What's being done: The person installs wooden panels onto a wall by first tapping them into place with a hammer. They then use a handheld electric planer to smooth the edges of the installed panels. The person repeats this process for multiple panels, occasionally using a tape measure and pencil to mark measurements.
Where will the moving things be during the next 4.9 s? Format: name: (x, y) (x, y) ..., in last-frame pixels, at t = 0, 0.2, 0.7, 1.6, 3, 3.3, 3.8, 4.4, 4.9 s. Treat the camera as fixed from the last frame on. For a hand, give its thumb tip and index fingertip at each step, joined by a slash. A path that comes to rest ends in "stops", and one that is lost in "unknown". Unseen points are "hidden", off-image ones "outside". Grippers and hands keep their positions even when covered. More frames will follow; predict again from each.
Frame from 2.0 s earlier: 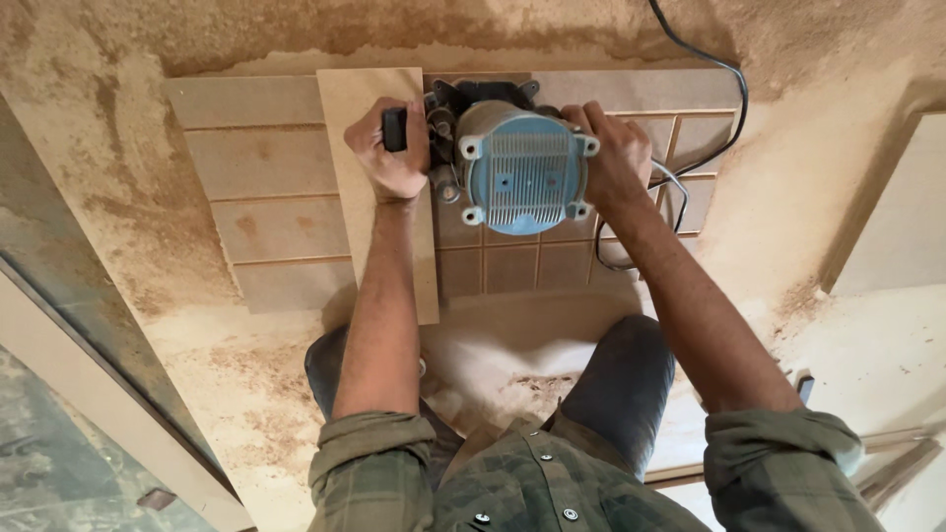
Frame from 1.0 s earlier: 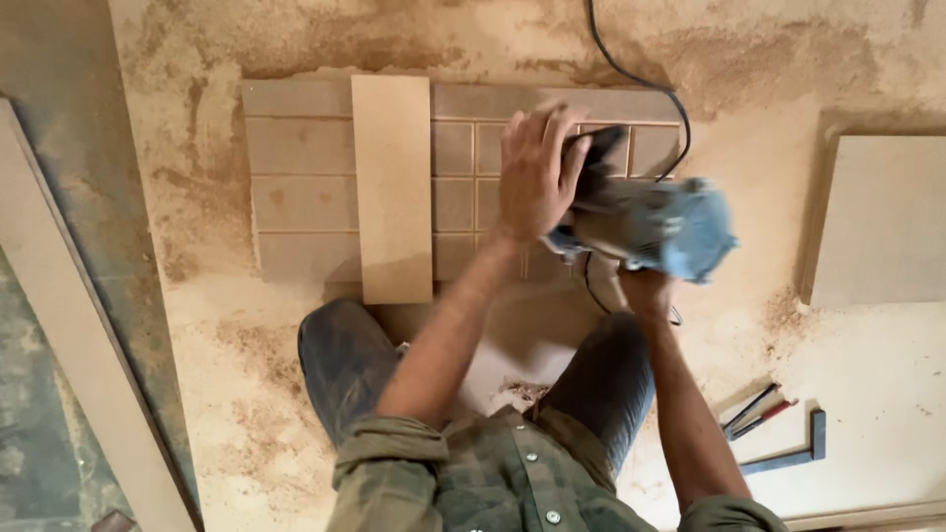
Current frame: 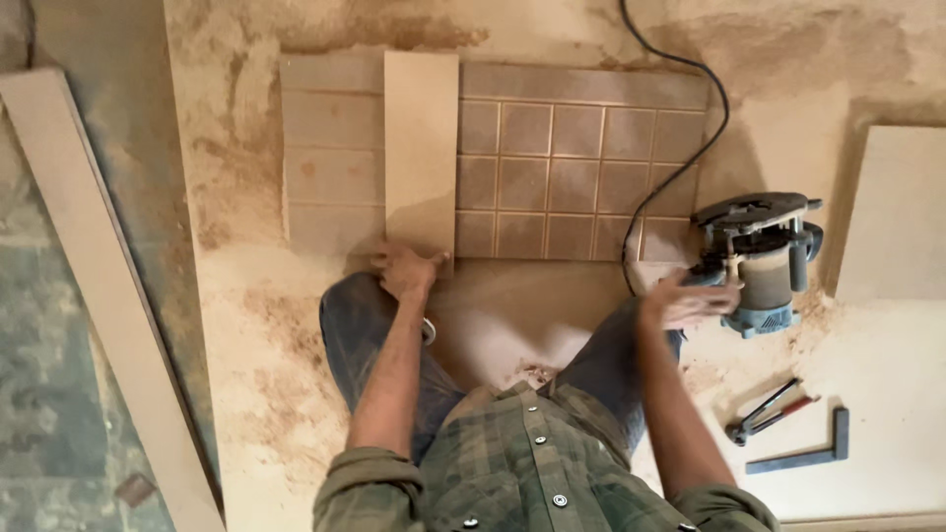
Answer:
short light wooden plank: (420, 160) (422, 161) (424, 164) (423, 164) (398, 259) (392, 273) (392, 273) (390, 273) (388, 280)
ball-peen hammer: hidden hidden hidden hidden (617, 428) (634, 427) (603, 367) (499, 265) (525, 281)
left hand: (447, 250)/(371, 245) (445, 245)/(379, 249) (436, 248)/(379, 250) (353, 243)/(353, 210) (417, 303)/(430, 235) (414, 317)/(434, 255) (421, 318)/(437, 253) (424, 318)/(446, 259) (417, 333)/(444, 266)
right hand: (687, 262)/(743, 272) (527, 246)/(586, 209) (443, 238)/(544, 173) (448, 245)/(542, 186) (639, 410)/(674, 411) (614, 428)/(641, 430) (591, 374)/(598, 350) (500, 283)/(509, 262) (521, 293)/(528, 277)

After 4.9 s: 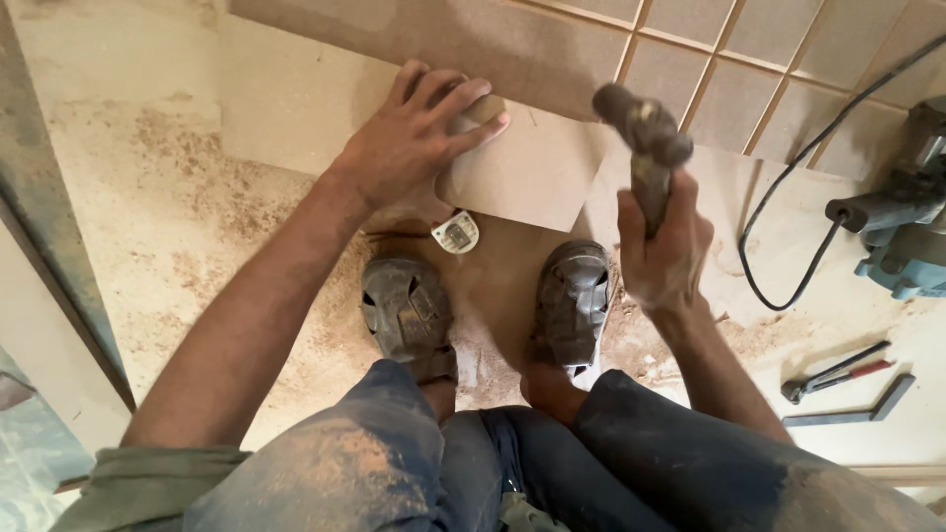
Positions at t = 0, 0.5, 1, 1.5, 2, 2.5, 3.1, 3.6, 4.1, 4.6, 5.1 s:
short light wooden plank: (409, 126) (409, 123) (406, 134) (414, 121) (419, 125) outside outside outside outside outside outside
ball-peen hammer: (650, 166) (605, 151) (588, 165) (656, 211) (642, 225) (630, 209) (538, 147) outside outside outside outside
left hand: (440, 220)/(505, 119) (434, 211)/(507, 121) (437, 212)/(503, 124) (410, 162)/(338, 52) (255, 50)/(272, 82) (175, 42)/(225, 81) outside outside/(219, 12) outside/(227, 14) outside outside
right hand: (629, 185)/(648, 160) (599, 188)/(621, 158) (590, 193)/(613, 167) (638, 218)/(652, 206) (629, 236)/(638, 216) (625, 229)/(627, 187) (537, 176)/(547, 135) outside outside outside outside

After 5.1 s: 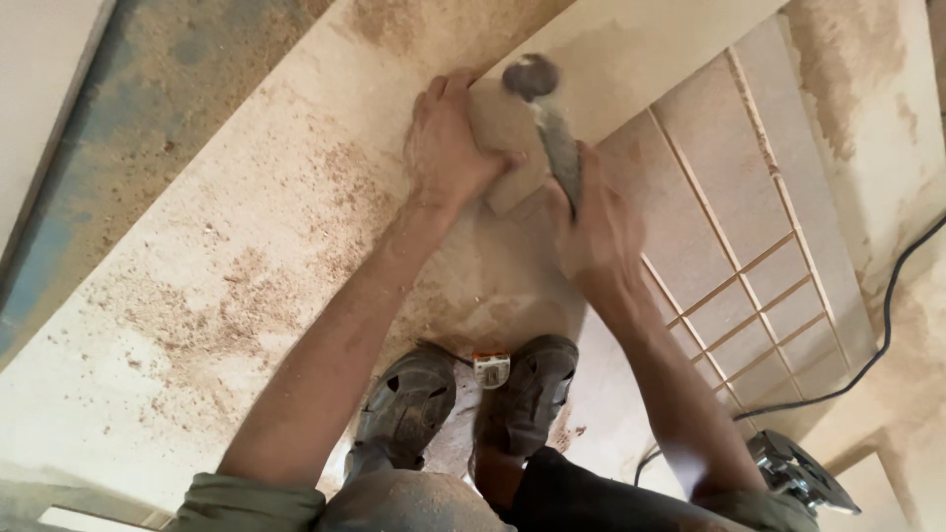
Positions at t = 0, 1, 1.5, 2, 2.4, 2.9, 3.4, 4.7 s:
short light wooden plank: (606, 77) (592, 93) (474, 88) (522, 124) (515, 215) stops
ball-peen hammer: (553, 133) (553, 110) (628, 372) (606, 397) (586, 424) stops
small tape measure: (491, 369) (491, 369) (491, 369) (491, 369) (498, 359) (501, 360) (530, 282) (529, 254)
left hand: (520, 158)/(471, 71) (512, 152)/(470, 62) (343, 131)/(323, 113) (410, 227)/(389, 191) (481, 363)/(505, 329) (484, 375)/(521, 324) (530, 293)/(531, 279) (536, 250)/(539, 246)
right hand: (568, 185)/(605, 146) (550, 179)/(584, 140) (609, 388)/(645, 389) (583, 401)/(608, 402) (483, 456)/(480, 437) (488, 414)/(481, 391) (588, 332)/(596, 331) (602, 329)/(613, 333)

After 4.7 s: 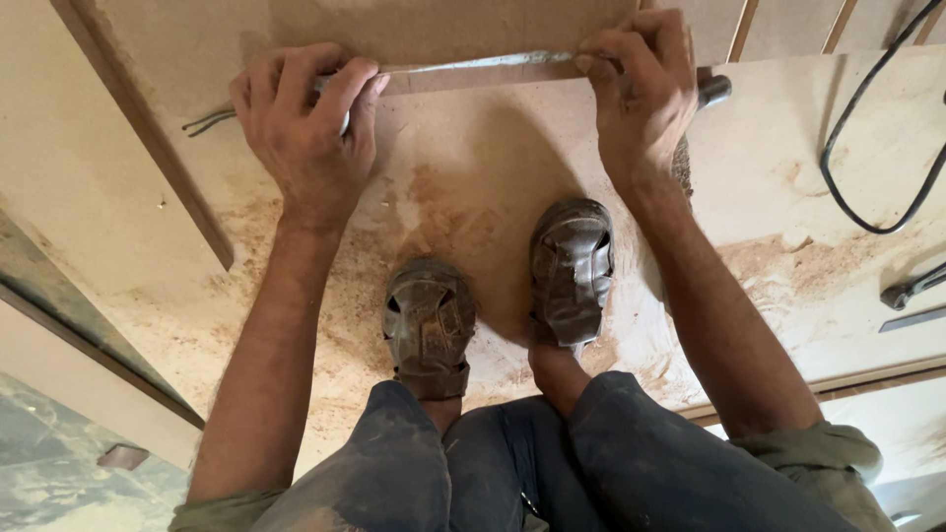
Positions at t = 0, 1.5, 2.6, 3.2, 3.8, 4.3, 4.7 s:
small tape measure: (334, 106) (330, 90) (338, 94) (338, 93) (340, 90) outside outside
short pencil: hidden hidden (475, 78) (477, 75) (530, 128) (619, 15) outside
left hand: (380, 75)/(370, 69) (378, 79)/(376, 69) (386, 84)/(382, 73) (390, 79)/(385, 70) (386, 75)/(381, 64) outside outside
right hand: (580, 55)/(594, 47) (803, 92)/(814, 69) (471, 74)/(468, 60) (472, 70)/(469, 59) (512, 106)/(516, 112) (621, 11)/(619, 2) outside

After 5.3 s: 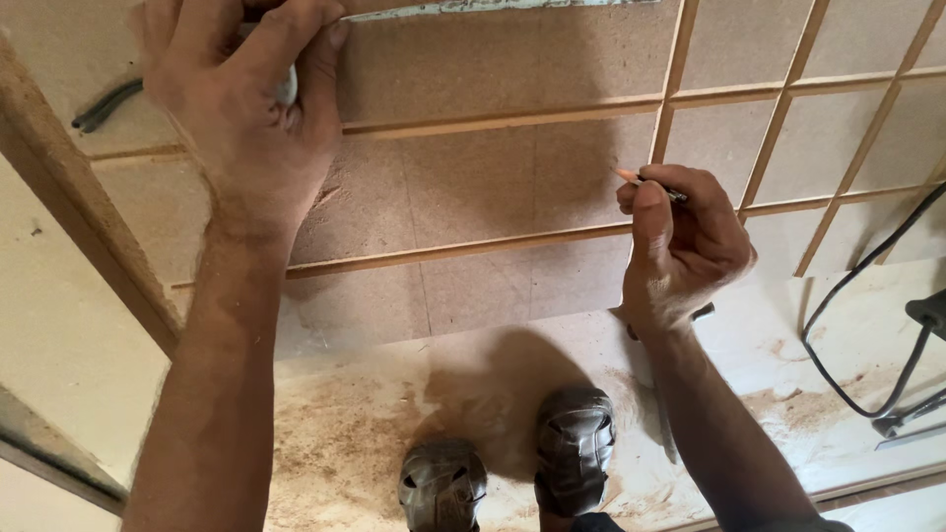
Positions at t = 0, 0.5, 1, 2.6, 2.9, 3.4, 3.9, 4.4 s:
small tape measure: (284, 81) (285, 82) (288, 76) (304, 68) (157, 54) (124, 83) (102, 85) (128, 88)
short pencil: (650, 185) (655, 162) (592, 47) outside outside (425, 135) (274, 280) outside
left hand: (328, 28)/(332, 19) (327, 36)/(335, 25) (332, 29)/(330, 16) (342, 40)/(339, 15) (218, 18)/(196, 2) (158, 28)/(156, 29) (103, 27)/outside (163, 31)/(165, 29)
right hand: (651, 183)/(648, 177) (667, 165)/(657, 160) (598, 61)/(607, 33) outside outside outside (279, 197)/(271, 168) outside

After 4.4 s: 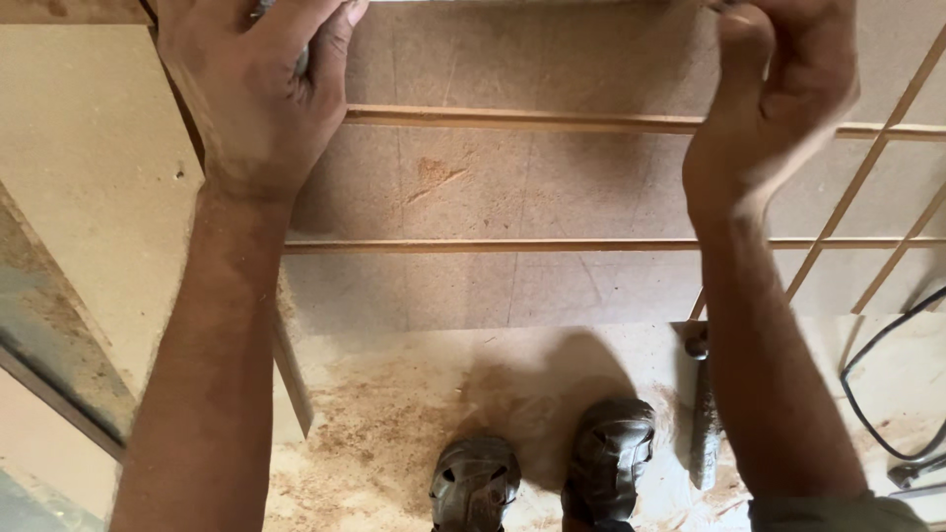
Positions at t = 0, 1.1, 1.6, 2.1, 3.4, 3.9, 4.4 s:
small tape measure: (296, 52) (286, 50) hidden hidden (341, 38) (334, 32) hidden
short pencil: (721, 6) (713, 69) (519, 29) (490, 19) (504, 7) (605, 213) (673, 353)
left hand: (336, 4)/(345, 2) (322, 20)/(291, 69) unknown
right hand: outside/(730, 10) (727, 83)/(721, 65) (529, 30)/(518, 12) (470, 21)/(469, 0) (488, 4)/outside (668, 129)/(653, 116) (686, 366)/(679, 343)

